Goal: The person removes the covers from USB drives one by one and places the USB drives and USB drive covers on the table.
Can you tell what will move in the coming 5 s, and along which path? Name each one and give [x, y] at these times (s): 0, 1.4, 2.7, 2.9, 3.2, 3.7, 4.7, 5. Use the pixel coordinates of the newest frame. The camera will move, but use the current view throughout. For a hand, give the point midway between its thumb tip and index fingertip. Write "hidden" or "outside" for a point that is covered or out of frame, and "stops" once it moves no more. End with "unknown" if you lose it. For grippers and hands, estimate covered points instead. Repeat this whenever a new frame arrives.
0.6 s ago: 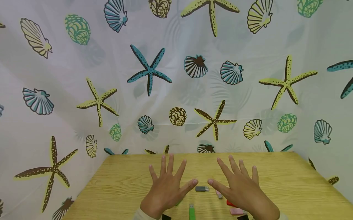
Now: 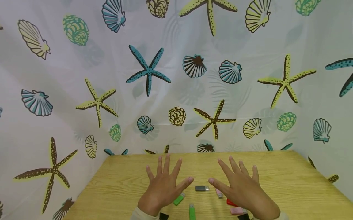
gray USB drive: hidden hidden [173, 190] [173, 191] [173, 192] [178, 187] [193, 197] [195, 199]
clear USB cover: hidden hidden [177, 189] [176, 189] [176, 190] [182, 185] [200, 194] [202, 197]
left hand: [187, 165] [177, 179] [174, 188] [174, 189] [175, 189] [180, 185] [195, 194] [199, 196]

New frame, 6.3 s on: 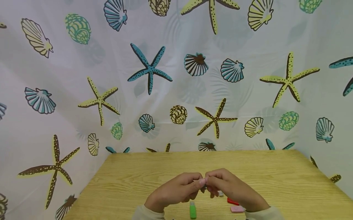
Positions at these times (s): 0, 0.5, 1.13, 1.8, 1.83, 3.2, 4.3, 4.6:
gray USB drive: [199, 190] [201, 186] [201, 186] [202, 182] [202, 182] [176, 183] [163, 189] [161, 193]
clear USB cover: hidden hidden hidden [208, 178] [208, 178] [244, 172] [265, 183] [266, 188]
left hand: [204, 182] [200, 181] [199, 181] [201, 179] [200, 179] [181, 175] [166, 182] [165, 185]
right hand: [207, 180] [206, 178] [207, 179] [209, 176] [209, 176] [243, 164] [262, 179] [263, 183]

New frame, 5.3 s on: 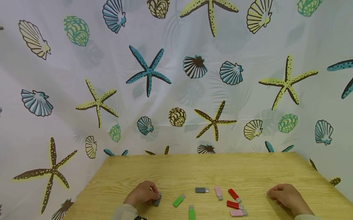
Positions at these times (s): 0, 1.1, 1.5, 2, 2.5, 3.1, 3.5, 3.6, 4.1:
left hand: [160, 191] [159, 192] [159, 192] [160, 189] [170, 187] [180, 193] [181, 195] stops
right hand: [264, 189] [263, 189] [263, 189] [264, 188] [259, 181] [238, 183] [225, 188] [223, 188] [218, 190]

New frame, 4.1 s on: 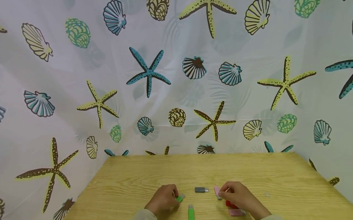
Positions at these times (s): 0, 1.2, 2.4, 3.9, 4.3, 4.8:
green USB drive: [179, 199] [193, 200] [196, 206] [201, 206] stops
clear USB cover: [183, 196] [200, 196] [205, 203] hidden hidden hidden
left hand: [180, 196] [194, 197] [202, 198] [204, 196] [202, 198] [203, 199]
right hand: [217, 190] [207, 190] [207, 201] [207, 197] stops

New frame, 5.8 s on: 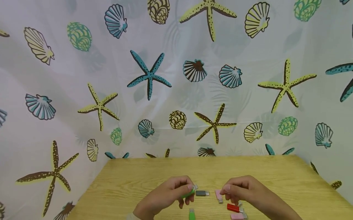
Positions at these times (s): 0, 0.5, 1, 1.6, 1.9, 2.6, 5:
green USB drive: [190, 192] [182, 190] [181, 190] [171, 194] [168, 196] [166, 203] [167, 203]
clear USB cover: [221, 193] [240, 185] [245, 186] [262, 188] [264, 192] [268, 203] [270, 198]
left hand: [194, 186] [187, 182] [184, 182] [175, 186] [172, 189] [168, 193] [174, 194]
right hand: [223, 186] [239, 178] [244, 178] [259, 182] [261, 186] [265, 198] [268, 195]

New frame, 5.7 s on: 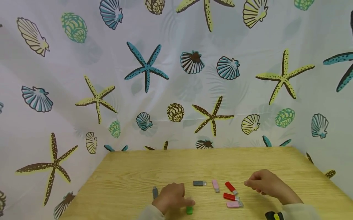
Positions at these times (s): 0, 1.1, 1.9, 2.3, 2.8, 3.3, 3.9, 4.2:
green USB drive: [189, 210] [189, 200] [195, 201] [196, 200] [203, 196] [204, 196] [203, 198] [203, 199]
clear USB cover: hidden [193, 197] [203, 200] [204, 199] hidden hidden hidden hidden
left hand: [189, 196] [191, 196] [200, 198] [203, 196] [204, 188] [205, 190] stops
right hand: [244, 180] [224, 188] [209, 195] [206, 196] [208, 191] stops

